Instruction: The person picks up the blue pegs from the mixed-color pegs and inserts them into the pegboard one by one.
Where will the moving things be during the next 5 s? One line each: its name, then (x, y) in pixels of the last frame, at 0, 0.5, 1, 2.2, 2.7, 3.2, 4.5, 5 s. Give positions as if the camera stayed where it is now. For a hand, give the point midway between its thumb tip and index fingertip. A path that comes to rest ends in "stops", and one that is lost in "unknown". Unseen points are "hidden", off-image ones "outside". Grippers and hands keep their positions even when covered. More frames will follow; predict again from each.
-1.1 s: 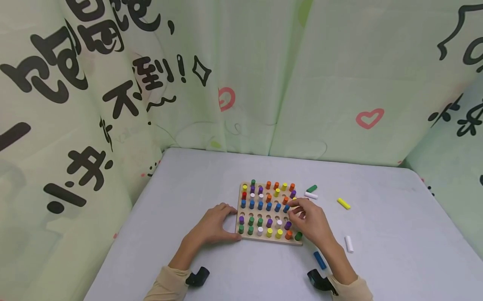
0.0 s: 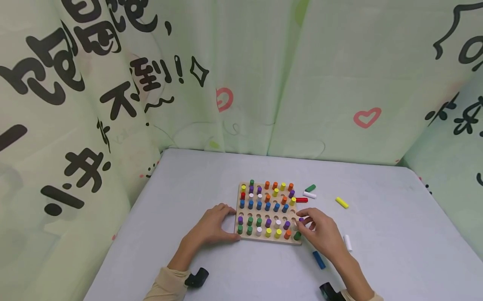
blue peg: hidden hidden hidden (323, 230) (324, 232) (323, 232) (319, 223) (312, 220)
right hand: (302, 217) (307, 221) (312, 225) (326, 230) (326, 230) (327, 231) (323, 223) (317, 220)

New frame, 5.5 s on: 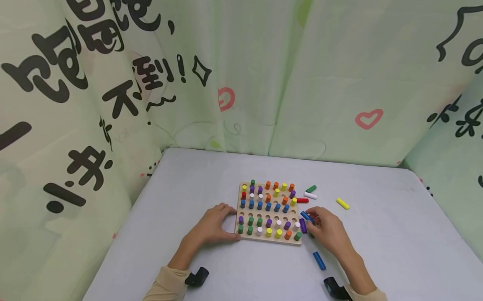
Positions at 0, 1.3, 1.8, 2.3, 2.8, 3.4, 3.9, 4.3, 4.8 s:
blue peg: (306, 217) (297, 212) stops
right hand: (311, 216) (303, 210) (301, 205) (301, 204) (302, 206) (306, 217) (307, 226) (308, 233) (314, 240)

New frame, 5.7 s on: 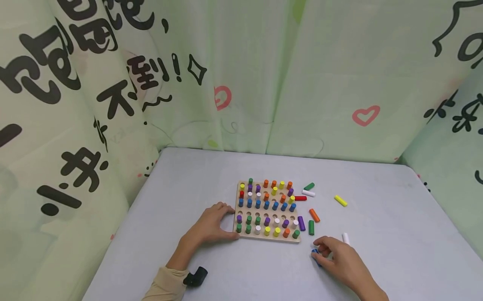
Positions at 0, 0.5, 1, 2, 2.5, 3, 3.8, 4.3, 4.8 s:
blue peg: (317, 257) (319, 254) (319, 253) (314, 244) (309, 234) (298, 229) (286, 223) (280, 219) (268, 216)
right hand: (316, 249) (315, 249) (315, 248) (312, 237) (306, 228) (297, 223) (285, 218) (279, 215) (269, 215)

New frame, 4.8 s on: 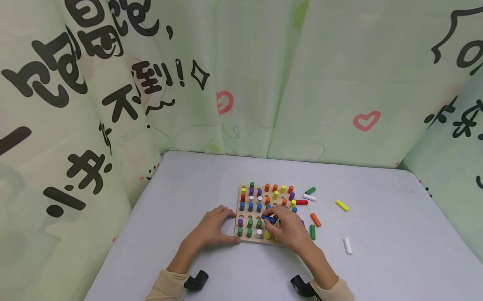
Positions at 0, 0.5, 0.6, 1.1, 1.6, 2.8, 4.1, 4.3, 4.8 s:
blue peg: (269, 219) (265, 218) (264, 218) (260, 215) (254, 213) (246, 212) (244, 213) stops
right hand: (270, 218) (265, 216) (264, 216) (260, 215) (256, 213) (250, 211) stops

